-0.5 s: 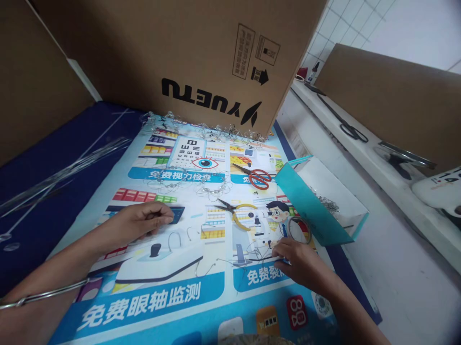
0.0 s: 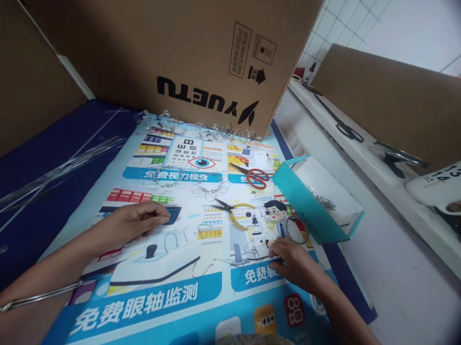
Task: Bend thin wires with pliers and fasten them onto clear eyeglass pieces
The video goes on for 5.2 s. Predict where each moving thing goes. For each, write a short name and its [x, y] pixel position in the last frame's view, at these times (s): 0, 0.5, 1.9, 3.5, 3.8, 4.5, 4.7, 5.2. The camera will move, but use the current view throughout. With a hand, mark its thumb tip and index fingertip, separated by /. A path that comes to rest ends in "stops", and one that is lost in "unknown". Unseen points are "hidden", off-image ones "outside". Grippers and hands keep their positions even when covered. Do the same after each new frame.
short thin wire: hidden hidden [267, 243] [263, 236] [260, 234] [239, 226] [205, 230] [192, 225]
small clear eyeglass piece: hidden hidden hidden hidden hidden [180, 218] [191, 234] [183, 227]
right hand: [274, 262]/[273, 259] [277, 259]/[277, 264] [277, 242]/[276, 245] [277, 242]/[273, 243] [275, 237]/[270, 238] [250, 227]/[249, 230] [218, 229]/[217, 231] [207, 220]/[206, 226]

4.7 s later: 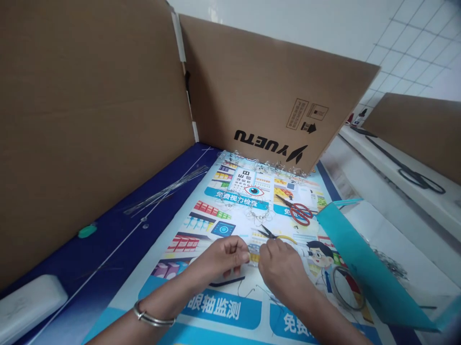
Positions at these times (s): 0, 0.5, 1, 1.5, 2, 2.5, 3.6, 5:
yellow-handled pliers: [274, 238] [274, 238] [274, 238] [274, 238] [274, 238] [274, 238] [273, 239] [260, 248]
short thin wire: [255, 253] [248, 244] [244, 247] [245, 247] [243, 250] [244, 249] [241, 238] [253, 224]
small clear eyeglass piece: [249, 252] [243, 243] [242, 247] [244, 245] [243, 248] [243, 248] [239, 235] [254, 221]
left hand: [252, 253]/[248, 256] [244, 242]/[239, 252] [240, 247]/[239, 254] [241, 244]/[241, 252] [243, 242]/[240, 250] [243, 243]/[239, 251] [239, 234]/[237, 241] [248, 226]/[250, 231]
right hand: [266, 255]/[264, 257] [259, 244]/[257, 249] [247, 250]/[248, 253] [248, 251]/[250, 252] [248, 246]/[250, 250] [248, 244]/[250, 250] [276, 255]/[274, 235] [265, 245]/[255, 260]

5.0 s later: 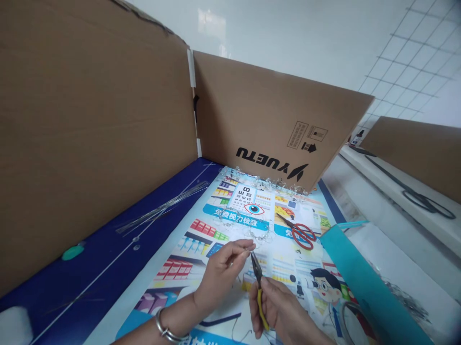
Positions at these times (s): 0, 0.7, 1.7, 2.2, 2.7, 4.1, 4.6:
yellow-handled pliers: [259, 279] [259, 281] [255, 279] [256, 281] [257, 290] [262, 285] [258, 294]
short thin wire: [251, 250] [253, 252] [248, 254] [247, 253] [247, 254] [248, 259] [240, 272]
small clear eyeglass piece: [253, 246] [254, 250] [247, 253] [247, 252] [247, 251] [249, 249] [246, 257]
left hand: [246, 253]/[248, 258] [248, 258]/[248, 263] [246, 254]/[246, 256] [246, 254]/[248, 256] [244, 255]/[248, 256] [242, 241]/[252, 247] [247, 252]/[253, 258]
right hand: [265, 276]/[252, 294] [262, 279]/[249, 298] [254, 282]/[246, 300] [254, 284]/[249, 303] [254, 294]/[254, 312] [259, 290]/[261, 304] [258, 300]/[263, 312]

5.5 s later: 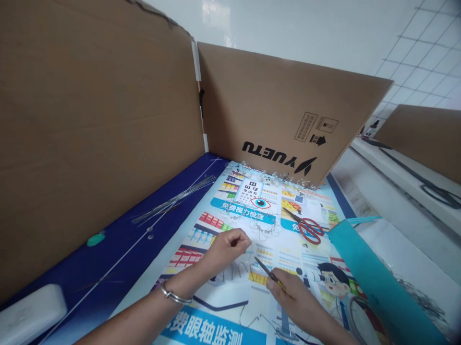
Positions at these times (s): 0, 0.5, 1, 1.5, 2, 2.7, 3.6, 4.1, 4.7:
yellow-handled pliers: [274, 278] [271, 277] [272, 273] [272, 273] [269, 274] [268, 270] [273, 267] stops
short thin wire: [251, 247] [254, 259] [252, 257] [252, 258] [249, 257] [251, 256] [255, 254] stops
small clear eyeglass piece: [251, 243] [257, 253] [254, 250] [253, 249] [251, 248] [252, 249] stops
left hand: [249, 242]/[247, 248] [258, 250]/[255, 254] [255, 247]/[253, 250] [254, 243]/[251, 247] [253, 242]/[250, 247] [251, 245]/[249, 250] [253, 245]/[251, 249] stops
right hand: [270, 279]/[276, 292] [269, 282]/[271, 284] [271, 277]/[276, 279] [271, 278]/[274, 279] [269, 278]/[272, 277] [267, 274]/[273, 272] [273, 272]/[279, 273] stops

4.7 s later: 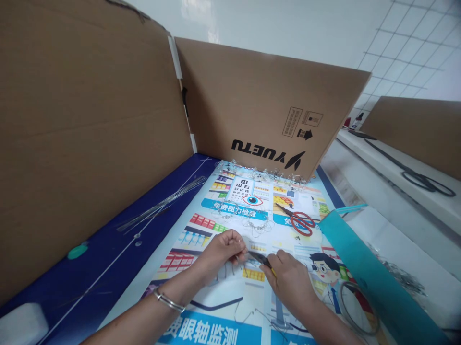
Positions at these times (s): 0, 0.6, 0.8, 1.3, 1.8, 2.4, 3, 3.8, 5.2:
short thin wire: [246, 250] [245, 253] [245, 253] [245, 254] [244, 253] [244, 251] [246, 251] [247, 250] [242, 261]

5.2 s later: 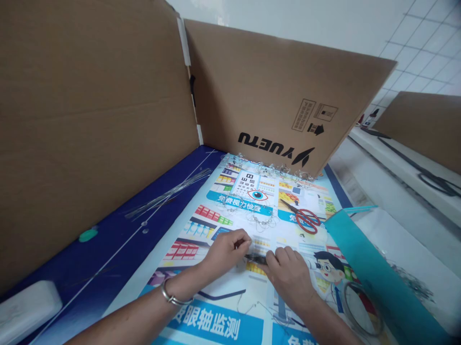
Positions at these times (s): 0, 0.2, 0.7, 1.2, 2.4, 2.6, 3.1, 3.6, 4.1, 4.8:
yellow-handled pliers: [264, 261] [264, 261] [263, 263] [265, 264] [270, 258] [269, 258] [268, 257] [285, 246] [285, 250] [285, 250]
red-handled scissors: [303, 217] [303, 217] [303, 217] [303, 217] [303, 217] [303, 217] [303, 217] [303, 217] [301, 214] [273, 290]
short thin wire: [247, 255] [247, 255] [247, 255] [249, 255] [245, 240] [246, 243] [247, 246] [246, 230] [244, 221] [243, 222]
small clear eyeglass piece: [250, 244] [251, 245] [252, 247] [253, 249] [244, 236] [246, 238] [246, 240] [245, 228] [243, 220] [242, 220]
left hand: [247, 244]/[249, 249] [247, 244]/[249, 249] [248, 245]/[251, 250] [251, 247]/[254, 251] [240, 237]/[242, 241] [240, 239]/[246, 239] [241, 241]/[245, 245] [239, 230]/[245, 230] [240, 222]/[243, 219] [238, 224]/[243, 225]
right hand: [263, 264]/[271, 259] [263, 264]/[271, 261] [263, 266]/[269, 265] [262, 267]/[268, 267] [268, 261]/[272, 260] [268, 261]/[272, 255] [266, 261]/[271, 255] [288, 248]/[288, 246] [311, 220]/[305, 210] [270, 301]/[266, 297]

